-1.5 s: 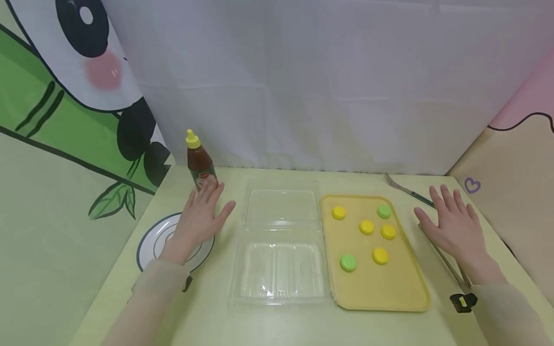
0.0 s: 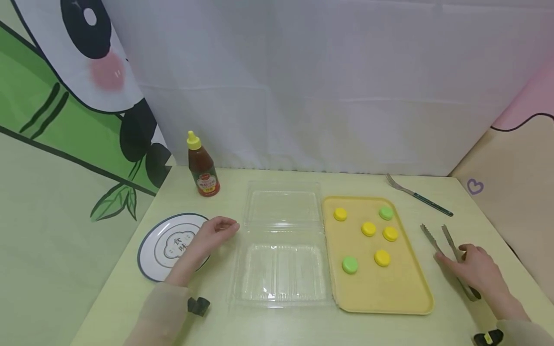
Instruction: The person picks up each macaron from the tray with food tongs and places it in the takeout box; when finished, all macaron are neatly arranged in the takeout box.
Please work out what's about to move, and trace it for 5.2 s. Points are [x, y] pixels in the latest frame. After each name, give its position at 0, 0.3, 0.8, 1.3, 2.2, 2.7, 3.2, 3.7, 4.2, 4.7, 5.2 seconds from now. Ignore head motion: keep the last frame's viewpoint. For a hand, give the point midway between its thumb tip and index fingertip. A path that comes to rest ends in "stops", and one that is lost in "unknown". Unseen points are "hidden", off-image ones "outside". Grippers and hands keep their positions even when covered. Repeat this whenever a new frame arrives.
metal food tongs: [453, 259] [452, 259] [452, 259] [451, 252] [452, 222] [440, 214] [427, 214] [416, 215] [409, 220] stops
right hand: [442, 250] [440, 253] [439, 254] [442, 248] [443, 225] [432, 219] [419, 222] [407, 221] [400, 223] stops

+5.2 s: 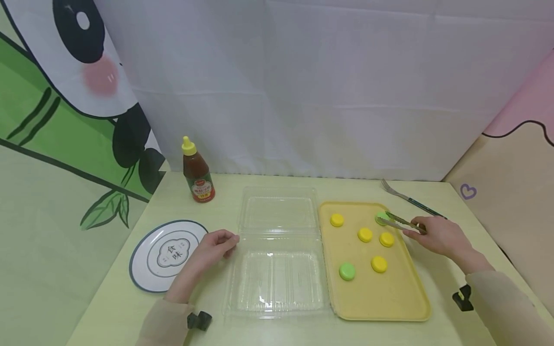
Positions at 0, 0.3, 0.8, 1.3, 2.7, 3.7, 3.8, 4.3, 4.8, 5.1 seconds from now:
metal food tongs: [407, 224] [407, 225] [405, 217] [392, 211] [338, 221] [304, 243] [300, 245] [291, 253] [286, 257] [284, 258]
green macaron: [382, 218] [382, 218] [380, 211] [366, 205] [311, 220] [277, 244] [273, 247] [264, 254] [260, 259] [258, 260]
right hand: [396, 230] [396, 230] [399, 226] [389, 220] [342, 231] [306, 250] [302, 252] [293, 258] [287, 262] [284, 263]

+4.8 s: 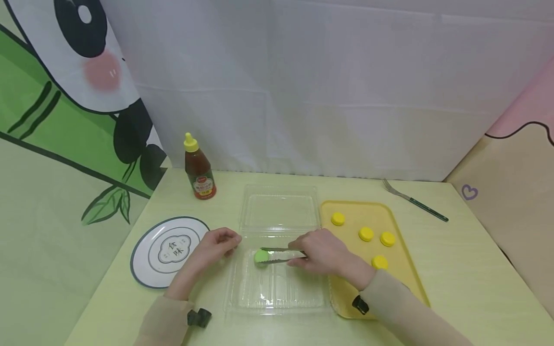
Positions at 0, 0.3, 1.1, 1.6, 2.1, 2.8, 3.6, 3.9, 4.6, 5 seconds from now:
metal food tongs: [287, 255] [285, 255] [285, 256] [285, 256] [288, 253] [302, 242] [330, 228] [343, 223] [379, 229] [394, 233]
right hand: [287, 260] [285, 260] [282, 261] [280, 258] [284, 254] [298, 245] [326, 234] [338, 231] [374, 235] [389, 240]

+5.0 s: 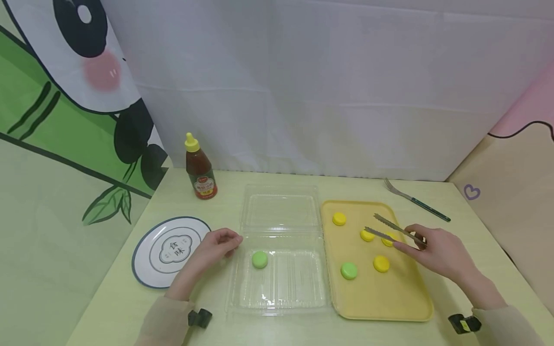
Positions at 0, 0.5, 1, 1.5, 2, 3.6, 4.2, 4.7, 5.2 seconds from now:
metal food tongs: [396, 234] [408, 240] [415, 244] [417, 246] [416, 246] [413, 242] [393, 230] [373, 225] [350, 229]
yellow macaron: [389, 239] [389, 239] [389, 239] [389, 239] [389, 239] [385, 234] [366, 224] [345, 220] [323, 225]
right hand: [391, 240] [403, 246] [409, 250] [409, 253] [408, 253] [405, 246] [389, 240] [372, 235] [350, 238]

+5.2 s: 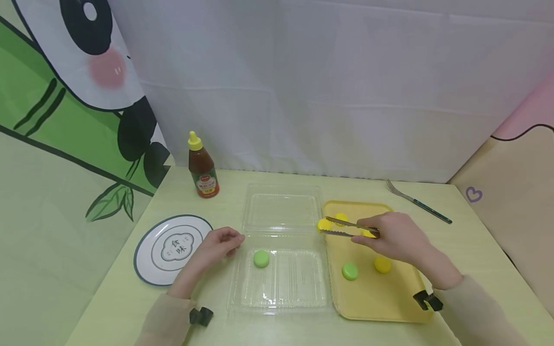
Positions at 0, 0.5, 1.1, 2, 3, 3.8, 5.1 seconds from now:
metal food tongs: [352, 230] [329, 239] [310, 251] [290, 273] [285, 280] [286, 278] [315, 259]
yellow macaron: [325, 225] [301, 238] [284, 251] [264, 277] [259, 285] stops
right hand: [352, 239] [326, 247] [309, 257] [288, 275] [283, 283] [285, 283] [313, 264]

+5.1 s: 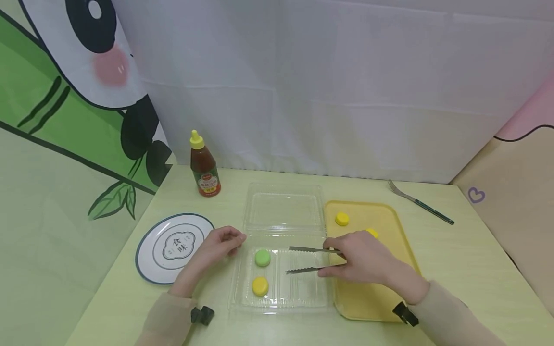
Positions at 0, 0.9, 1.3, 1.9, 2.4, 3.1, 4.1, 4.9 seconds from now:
metal food tongs: [316, 259] [370, 247] [389, 248] [404, 258] [410, 263] [412, 266] [413, 267] [411, 263]
right hand: [315, 264] [366, 253] [385, 255] [399, 264] [406, 268] [408, 273] stops

